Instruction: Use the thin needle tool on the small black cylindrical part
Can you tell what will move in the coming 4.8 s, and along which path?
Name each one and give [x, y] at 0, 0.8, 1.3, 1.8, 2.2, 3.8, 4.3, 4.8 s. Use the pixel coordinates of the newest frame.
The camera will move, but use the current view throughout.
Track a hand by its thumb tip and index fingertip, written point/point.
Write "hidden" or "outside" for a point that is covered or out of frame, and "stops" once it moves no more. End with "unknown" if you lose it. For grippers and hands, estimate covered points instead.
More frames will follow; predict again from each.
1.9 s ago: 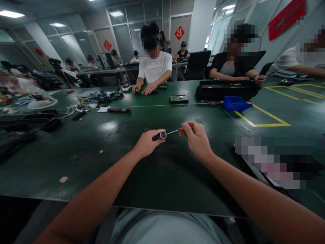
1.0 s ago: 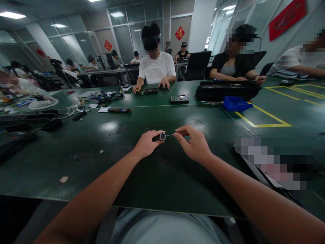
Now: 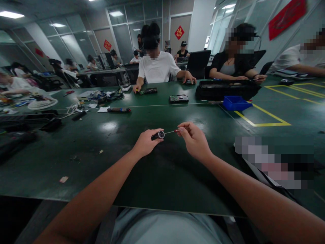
small black cylindrical part: [158, 136] [159, 136] [157, 131] [178, 138] [171, 135] hidden hidden [29, 142]
thin needle tool with red handle: [175, 131] [179, 129] [184, 124] [185, 124] [184, 124] [180, 128] stops
left hand: [162, 140]/[164, 129] [162, 139]/[164, 130] [163, 131]/[162, 128] [181, 141]/[181, 137] [175, 138]/[175, 136] unknown
right hand: [180, 128]/[178, 128] [188, 121]/[184, 125] [194, 119]/[190, 120] [195, 121]/[190, 120] [195, 122]/[190, 120] [187, 123]/[184, 124] stops

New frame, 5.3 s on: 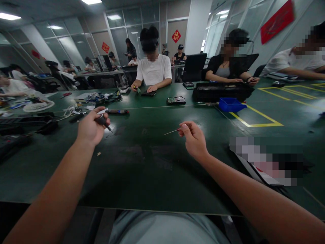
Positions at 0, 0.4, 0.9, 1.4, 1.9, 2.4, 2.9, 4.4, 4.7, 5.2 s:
small black cylindrical part: [102, 121] [149, 131] [152, 136] [155, 138] stops
left hand: [102, 113]/[104, 109] [150, 127]/[154, 119] [154, 136]/[159, 128] [157, 142]/[159, 133] [159, 140]/[160, 132] stops
right hand: [183, 125]/[180, 126] [183, 124]/[180, 126] [183, 124]/[180, 126] [181, 125]/[178, 128] [177, 128]/[176, 126] [176, 128]/[175, 127] [175, 129]/[174, 128] [176, 130]/[173, 128] [178, 125]/[175, 128] [183, 123]/[180, 126]

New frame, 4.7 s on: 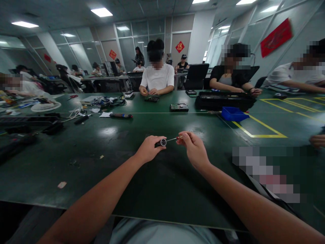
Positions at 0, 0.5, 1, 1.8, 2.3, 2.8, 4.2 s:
right hand: [183, 133]/[179, 135] [187, 130]/[184, 134] [179, 135]/[181, 142] [179, 140]/[175, 137] [181, 135]/[178, 137] [186, 131]/[182, 136] [182, 136]/[180, 139]

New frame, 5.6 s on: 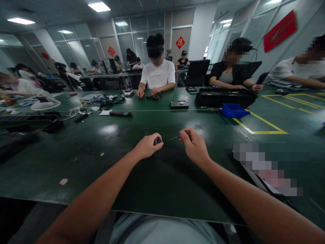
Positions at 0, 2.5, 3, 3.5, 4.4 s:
small black cylindrical part: [157, 141] hidden [83, 128] [147, 131] [163, 147]

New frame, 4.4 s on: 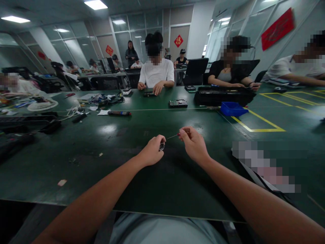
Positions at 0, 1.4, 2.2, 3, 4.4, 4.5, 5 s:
left hand: [160, 151]/[166, 143] [164, 144]/[165, 135] stops

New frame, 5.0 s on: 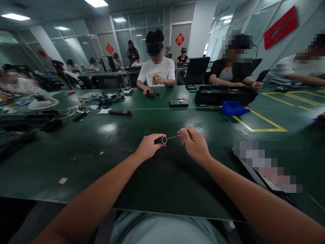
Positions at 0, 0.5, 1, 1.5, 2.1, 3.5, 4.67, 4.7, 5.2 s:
right hand: [181, 130]/[178, 135] [182, 129]/[180, 129] [185, 126]/[183, 132] [184, 126]/[181, 129] [179, 129]/[184, 138] [179, 132]/[179, 131] [189, 125]/[185, 129] [188, 125]/[185, 129] [180, 130]/[179, 132]

